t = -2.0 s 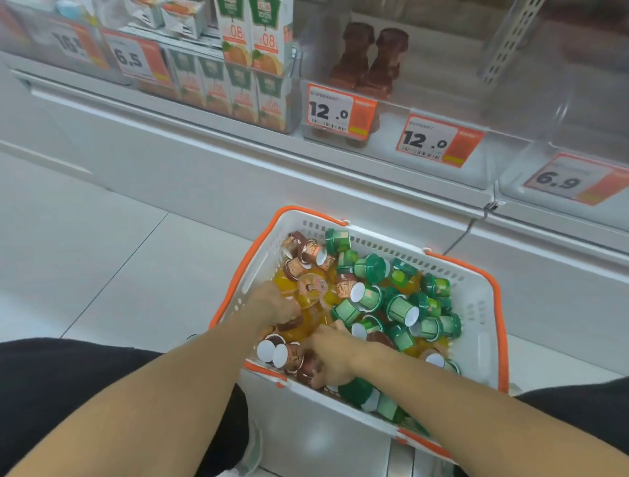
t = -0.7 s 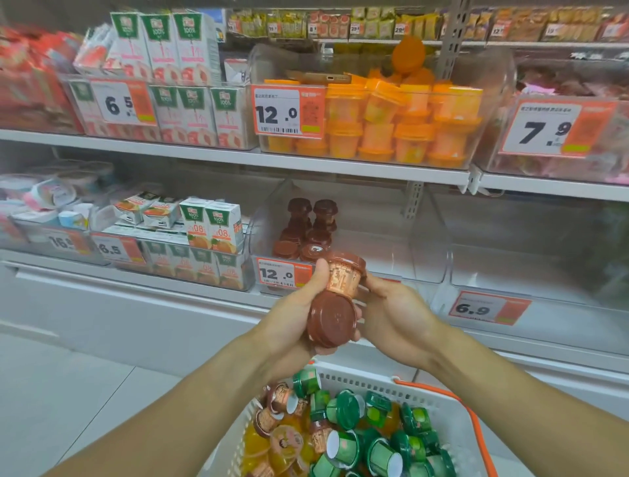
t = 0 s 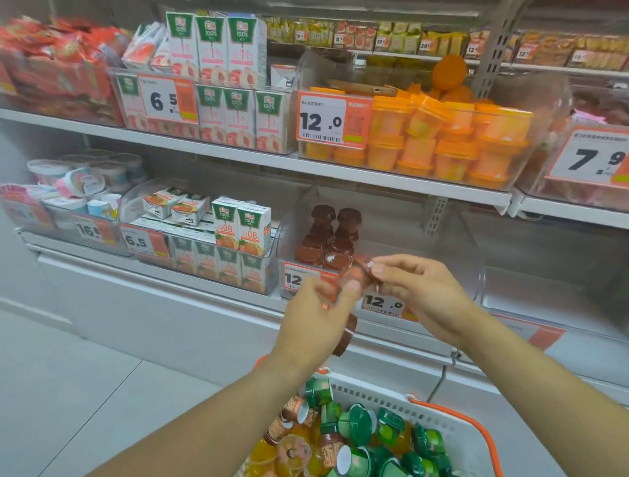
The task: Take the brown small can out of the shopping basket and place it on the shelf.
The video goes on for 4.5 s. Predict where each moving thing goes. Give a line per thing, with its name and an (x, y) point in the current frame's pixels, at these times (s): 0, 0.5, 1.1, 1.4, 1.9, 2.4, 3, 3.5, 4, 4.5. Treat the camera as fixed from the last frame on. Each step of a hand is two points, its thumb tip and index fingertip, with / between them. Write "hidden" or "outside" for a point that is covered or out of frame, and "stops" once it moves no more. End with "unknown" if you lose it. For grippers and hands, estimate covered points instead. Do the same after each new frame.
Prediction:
small brown can: (358, 277) (325, 228) (318, 227) stops
small brown can: (344, 334) (312, 323) (305, 306) (306, 290) (335, 288) (347, 229) (343, 233) stops
left hand: (356, 281)/(338, 293) (309, 296)/(313, 303) (301, 285)/(316, 295) (302, 270)/(320, 276) (351, 303)/(341, 254) (340, 324)/(331, 306) (336, 338)/(327, 334) (308, 369)/(295, 376) outside outside
right hand: (373, 271)/(367, 267) (322, 227)/(321, 220) (332, 218)/(321, 214) (325, 278)/(324, 276) (354, 273)/(342, 283) (347, 225)/(348, 213) (345, 232)/(342, 218) (347, 295)/(339, 284) outside outside

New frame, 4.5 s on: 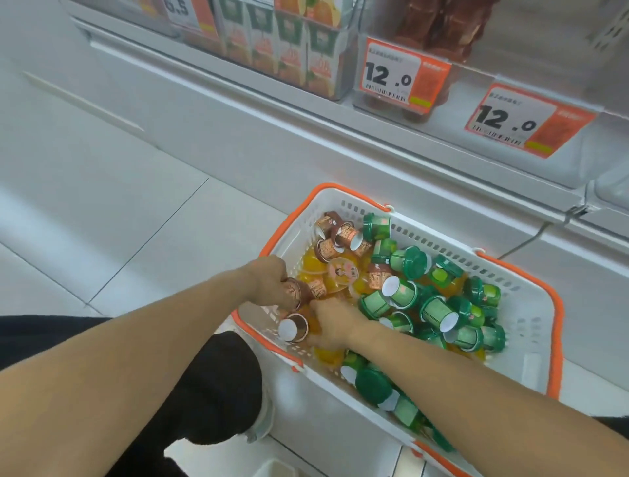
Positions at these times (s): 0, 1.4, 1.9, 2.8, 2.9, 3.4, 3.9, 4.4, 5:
small brown can: (298, 326) (468, 114) (476, 138) (473, 2) (459, 3) (408, 35) (407, 25) stops
small brown can: (294, 293) (371, 110) (420, 135) (364, 109) (358, 114) (329, 48) (362, 31) outside outside
left hand: (299, 304)/(286, 282) (423, 63)/(409, 103) (477, 123)/(480, 102) (384, 52)/(387, 87) (378, 58)/(376, 95) (305, 11)/(349, 32) outside/(379, 2) (456, 33)/outside (444, 23)/outside
right hand: (305, 339)/(313, 321) (527, 58)/(442, 79) (499, 97)/(470, 153) outside outside outside/(415, 8) outside outside/(417, 5) outside

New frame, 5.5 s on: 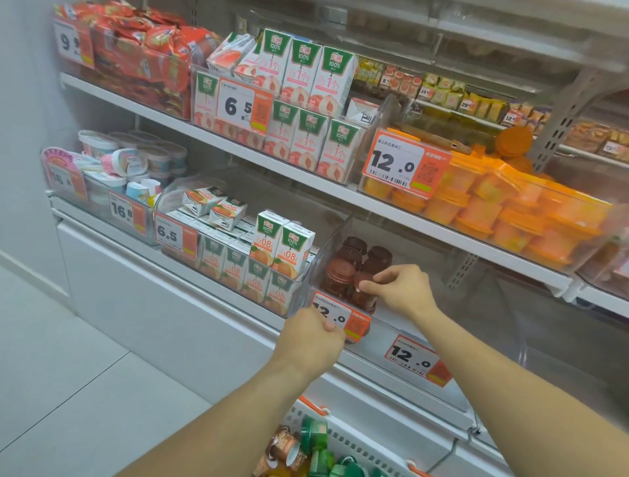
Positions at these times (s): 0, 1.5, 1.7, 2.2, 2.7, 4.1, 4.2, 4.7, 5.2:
small brown can: hidden (287, 447) (281, 443) (273, 468) (330, 394) (338, 279) (334, 281) (328, 284) (333, 287)
small brown can: hidden hidden outside outside (267, 447) (345, 370) (347, 371) (347, 364) (346, 337)
left hand: (333, 327)/(334, 337) outside outside outside (302, 432)/(282, 473) (344, 340)/(354, 364) (346, 341)/(354, 363) (340, 335)/(356, 352) (345, 310)/(360, 328)
right hand: (360, 281)/(373, 281) (296, 472)/(298, 450) (277, 447)/(287, 412) outside/(277, 443) (345, 407)/(337, 382) (339, 271)/(344, 276) (329, 276)/(339, 277) (326, 287)/(335, 284) (347, 334)/(345, 317)

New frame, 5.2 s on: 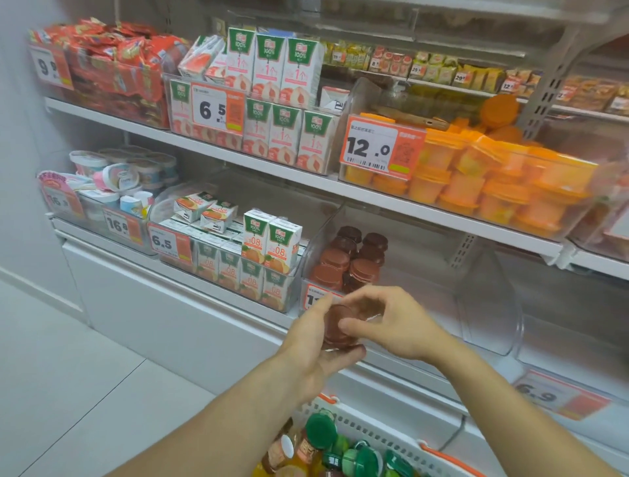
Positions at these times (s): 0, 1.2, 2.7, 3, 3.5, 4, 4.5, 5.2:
small brown can: (340, 326) (357, 289) stops
small brown can: hidden hidden hidden (322, 471) (399, 363) (415, 334) (406, 296) (405, 262)
small brown can: (280, 450) (280, 450) (283, 446) (280, 460) (365, 423) (392, 381) (362, 349) (346, 338)
left hand: (336, 300)/(353, 315) (336, 334)/(353, 356) (288, 438)/(261, 434) (288, 446)/(260, 455) (370, 353)/(395, 423) (414, 326)/(396, 336) (350, 303)/(363, 321) (334, 307)/(356, 324)
right hand: (339, 323)/(336, 306) (357, 284)/(364, 284) outside/(325, 464) outside/(326, 460) (398, 398)/(414, 356) (432, 312)/(416, 319) (414, 275)/(413, 289) (411, 246)/(416, 263)

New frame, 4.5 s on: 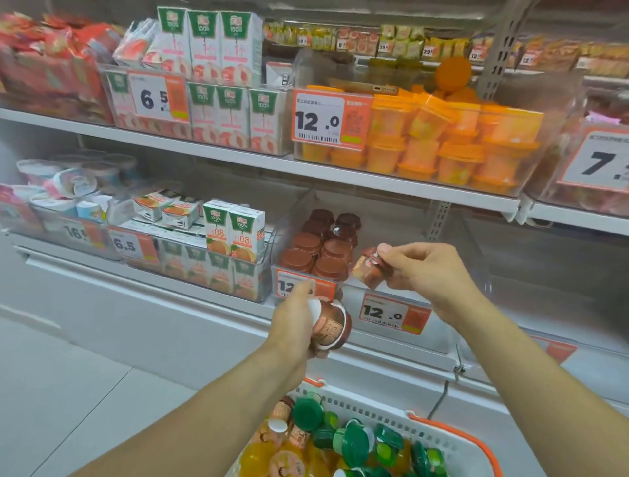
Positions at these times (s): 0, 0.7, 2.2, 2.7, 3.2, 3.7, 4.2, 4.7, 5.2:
small brown can: (371, 268) (374, 236) (319, 212) stops
small brown can: (328, 325) (314, 317) (324, 288) (316, 267) (300, 260) (315, 230) (309, 230) stops
left hand: (315, 281)/(330, 297) (301, 287)/(325, 302) (347, 306)/(320, 243) (321, 287)/(306, 260) (302, 273)/(287, 244) (296, 282)/(287, 266) (295, 285)/(293, 281) unknown
right hand: (377, 245)/(379, 260) (377, 219)/(384, 235) (328, 270)/(324, 272) (320, 248)/(315, 255) (301, 239)/(298, 251) (302, 224)/(312, 217) (319, 213)/(310, 212) outside outside

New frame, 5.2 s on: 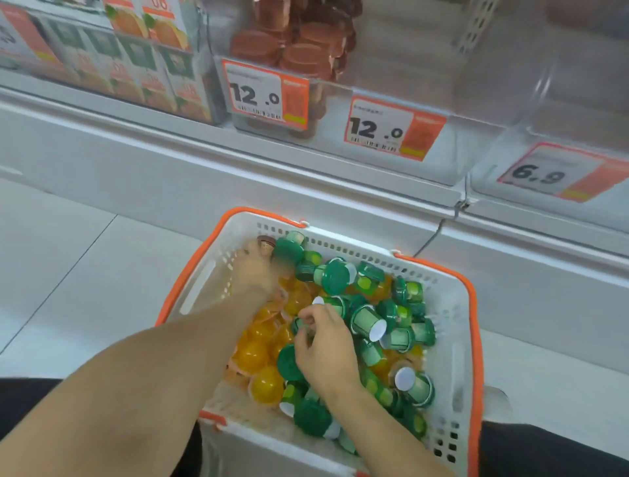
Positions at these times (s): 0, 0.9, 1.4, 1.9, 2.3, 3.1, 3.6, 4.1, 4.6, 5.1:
small brown can: hidden (275, 266) (273, 262) (254, 186) (311, 70) (324, 3) outside outside hidden hidden
small brown can: (262, 247) (213, 249) (217, 255) (201, 262) (261, 120) (272, 37) outside outside outside outside
left hand: (274, 261)/(255, 243) (206, 241)/(224, 256) (213, 247)/(235, 268) (241, 225)/(279, 260) (295, 56)/(326, 141) (267, 27)/(328, 76) (219, 3)/(288, 28) (303, 20)/outside (266, 14)/outside (246, 73)/(233, 2)
right hand: (301, 324)/(298, 317) (278, 262)/(278, 239) (276, 261)/(275, 252) (276, 186)/(265, 162) (335, 66)/(339, 60) outside outside outside/(296, 15) outside outside

